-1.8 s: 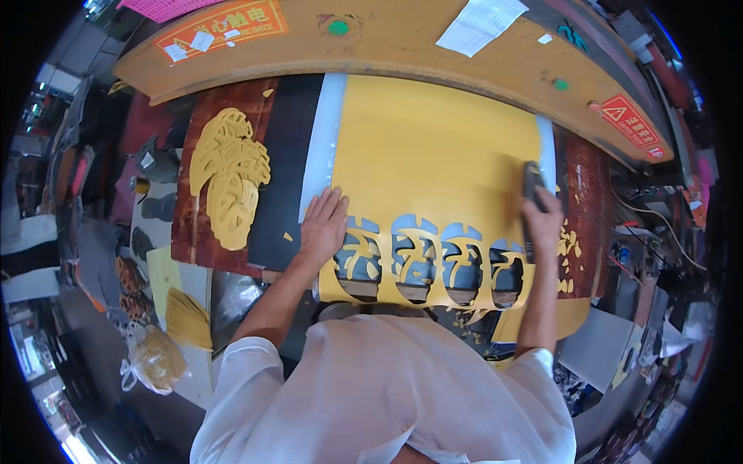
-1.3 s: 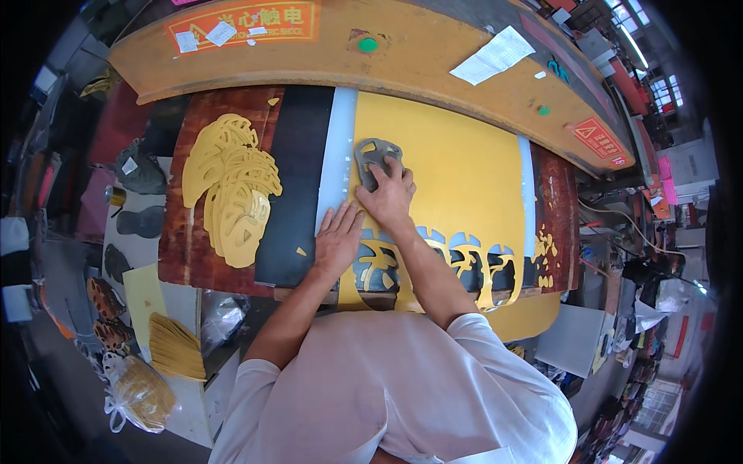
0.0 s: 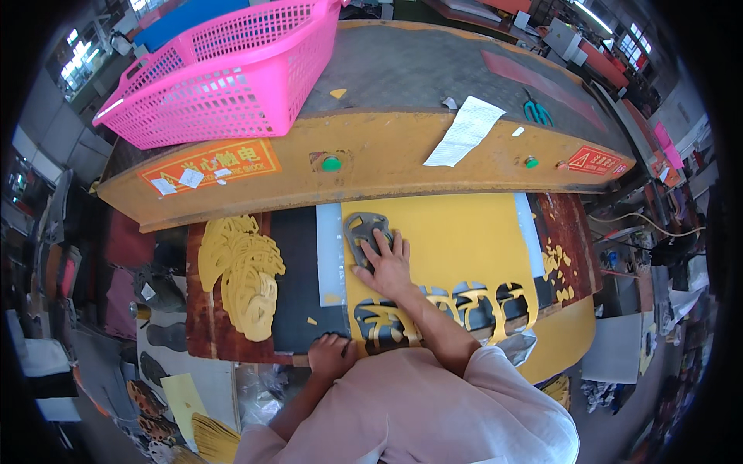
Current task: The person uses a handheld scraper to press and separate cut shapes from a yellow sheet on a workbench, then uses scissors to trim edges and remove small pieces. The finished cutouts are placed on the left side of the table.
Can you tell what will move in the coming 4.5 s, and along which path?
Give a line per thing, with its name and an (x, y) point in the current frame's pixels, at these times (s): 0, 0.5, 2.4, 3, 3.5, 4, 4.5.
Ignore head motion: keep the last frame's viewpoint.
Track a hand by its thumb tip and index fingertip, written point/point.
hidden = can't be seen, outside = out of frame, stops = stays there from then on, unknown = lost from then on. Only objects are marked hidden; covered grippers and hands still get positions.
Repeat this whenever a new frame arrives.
dark metal cutting die: (367, 239) hidden (371, 153) (393, 138) (390, 140) (399, 139) (396, 125)
large yellow sheet: (441, 258) (414, 231) (407, 119) stops
red-brown sliding press table: (395, 267) (396, 219) (377, 175) stops
yellow perforated cutout: hidden hidden hidden (357, 138) (342, 167) (336, 172) (288, 142)
left hand: (352, 342)/(347, 347) (327, 233)/(321, 239) (365, 185)/(361, 188) (348, 153)/(350, 158) (326, 181)/(318, 188) (336, 141)/(337, 146) (296, 126)/(300, 133)
right hand: (358, 269)/(367, 245) (478, 199)/(490, 187) (363, 166)/(363, 145) (394, 121)/(381, 130) (389, 131)/(384, 129) (395, 156)/(395, 138) (383, 136)/(387, 119)

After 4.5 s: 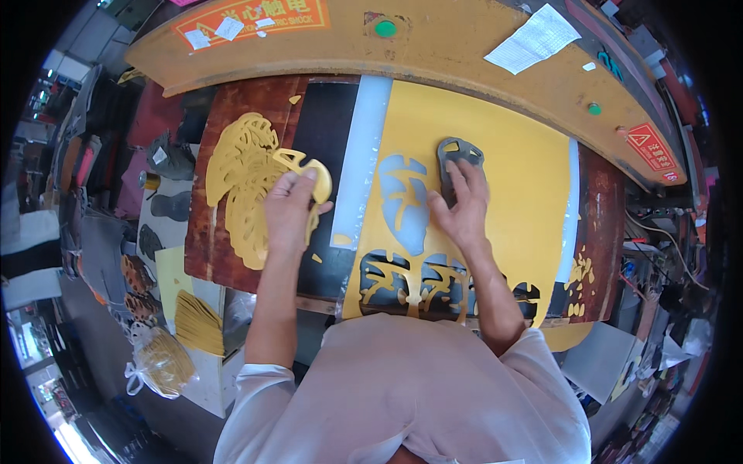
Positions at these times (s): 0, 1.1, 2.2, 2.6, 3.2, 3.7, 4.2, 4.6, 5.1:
dark metal cutting die: (460, 171) (463, 186) (454, 169) (446, 187) (442, 120) stops
large yellow sheet: (470, 203) (470, 203) (470, 203) (470, 203) (502, 158) (479, 19) stops
red-brown sliding press table: (406, 197) (406, 197) (406, 197) (406, 197) (470, 156) (471, 151) (459, 145) (454, 120) (453, 89)
yellow perforated cutout: (300, 186) (231, 219) (233, 218) (287, 114) stops
left hand: (310, 171)/(316, 179) (251, 162)/(250, 167) (198, 232)/(209, 230) (279, 273)/(270, 259) (379, 173)/(373, 178) (377, 135)/(365, 143) (389, 134)/(381, 141) (394, 137)/(386, 141) (403, 115)/(397, 118)
right hand: (434, 193)/(450, 164) (424, 227)/(419, 219) (448, 204)/(459, 180) (447, 221)/(460, 199) (552, 162)/(562, 157) (494, 161)/(498, 163) (503, 165)/(507, 173) (508, 171)/(513, 178) (511, 165)/(515, 170)

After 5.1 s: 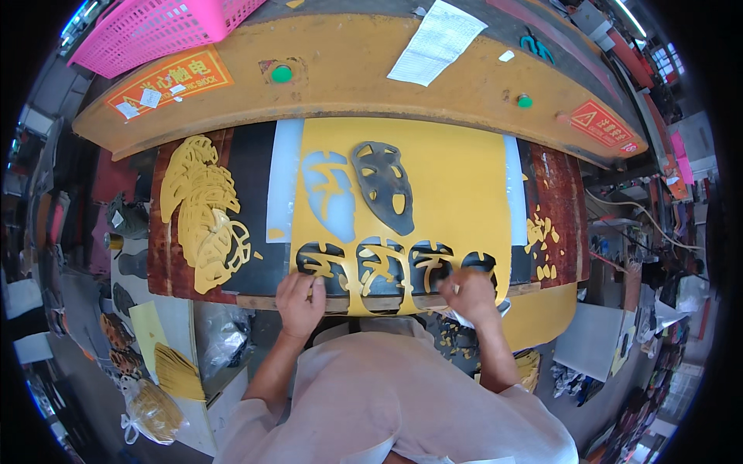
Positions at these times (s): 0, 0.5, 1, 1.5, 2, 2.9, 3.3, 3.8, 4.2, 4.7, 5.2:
dark metal cutting die: (383, 186) (383, 183) (429, 171) (451, 171) (450, 183) (481, 193) stops
yellow perforated cutout: hidden hidden (392, 181) (392, 183) (388, 189) (377, 218) (351, 224) (326, 298) (339, 229) (321, 203) (319, 230)
left hand: (320, 279)/(315, 283) (386, 243)/(378, 249) (392, 212)/(385, 213) (365, 162)/(377, 161) (356, 153)/(378, 156) (362, 180)/(367, 191) (337, 166)/(354, 158) (352, 253)/(355, 261) (307, 186)/(329, 190) (267, 169)/(303, 154) (236, 203)/(262, 181)
right hand: (442, 286)/(448, 285) (379, 208)/(383, 175) (436, 158)/(421, 154) (436, 189)/(449, 164) (438, 187)/(454, 153) (363, 147)/(364, 128) (365, 144)/(365, 127) (367, 142)/(368, 126) (361, 170)/(360, 164) (353, 224)/(351, 188) (332, 224)/(317, 211)

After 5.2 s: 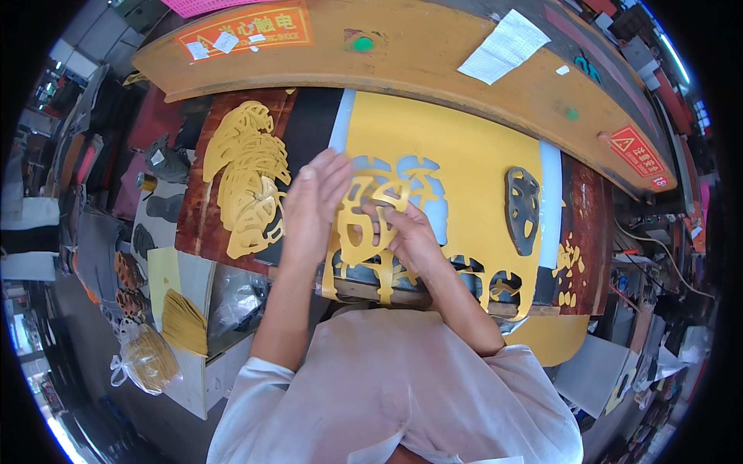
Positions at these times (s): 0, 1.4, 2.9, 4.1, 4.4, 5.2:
dark metal cutting die: (522, 210) (518, 200) (468, 181) hidden hidden (476, 133)
red-brown sliding press table: (401, 200) (401, 200) (417, 209) (436, 171) (461, 175) (440, 176)
yellow perforated cutout: (369, 215) (289, 198) stops
left hand: (304, 167)/(328, 153) (415, 255)/(415, 250) (405, 286)/(411, 278) (413, 144)/(406, 141) (403, 144)/(394, 145) (475, 179)/(471, 181)
right hand: (389, 209)/(375, 195) (508, 218)/(528, 200) (454, 206)/(468, 185) (541, 147)/(554, 139) (495, 164)/(499, 171) (499, 162)/(509, 149)

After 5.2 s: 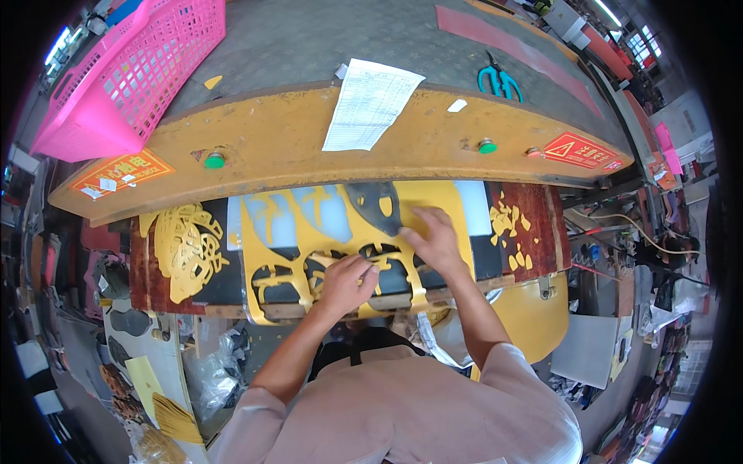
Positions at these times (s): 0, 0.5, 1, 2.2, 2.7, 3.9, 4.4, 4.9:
dark metal cutting die: (374, 205) (370, 249) (412, 262) (432, 237) hidden (425, 211) (448, 265) (457, 277)
red-brown sliding press table: (354, 246) (350, 272) (350, 272) (364, 265) (357, 217) (362, 247) (360, 275) (360, 275)
yellow perforated cutout: hidden hidden (403, 266) (374, 290) stops
left hand: (374, 270)/(370, 274) (385, 314)/(376, 320) (398, 291)/(401, 292) (333, 343)/(330, 342) (324, 229)/(315, 237) (387, 279)/(381, 281) (430, 328)/(424, 326) (439, 285)/(441, 280)
right hand: (405, 233)/(416, 211) (370, 284)/(377, 246) (416, 258)/(401, 250) (485, 273)/(488, 265) (457, 173)/(480, 154) (439, 238)/(450, 215) (435, 273)/(436, 246) (460, 264)/(453, 261)

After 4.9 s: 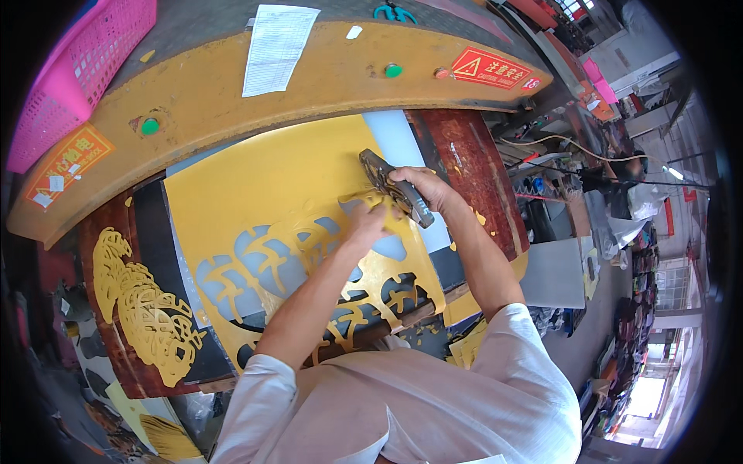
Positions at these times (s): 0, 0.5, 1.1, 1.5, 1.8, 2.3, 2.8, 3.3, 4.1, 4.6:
dark metal cutting die: (395, 188) (395, 193) (444, 190) (452, 210) stops
large yellow sheet: (296, 226) (302, 231) (303, 234) (300, 239) (289, 243) stops
yellow perforated cutout: (319, 240) hidden hidden hidden hidden hidden hidden (334, 292) (343, 269) (338, 273)
yellow perforated cutout: (385, 206) (349, 252) (335, 250) (349, 248) (356, 244) (350, 277) (326, 288) (290, 295) (209, 362) (153, 343)
left hand: (380, 202)/(382, 203) (339, 281)/(335, 283) (333, 270)/(329, 272) (333, 222)/(342, 235) (325, 197)/(338, 207) (335, 245)/(354, 255) (301, 249)/(327, 260) (267, 265)/(289, 258) (173, 318)/(213, 315) (184, 313)/(193, 311)
right hand: (393, 172)/(388, 179) (392, 182)/(383, 183) (436, 209)/(441, 192) (353, 183)/(347, 172) (327, 192)/(321, 177) (326, 173)/(324, 161) (325, 246)/(327, 237) (305, 262)/(307, 250) (361, 271)/(361, 267) (362, 261)/(356, 251)

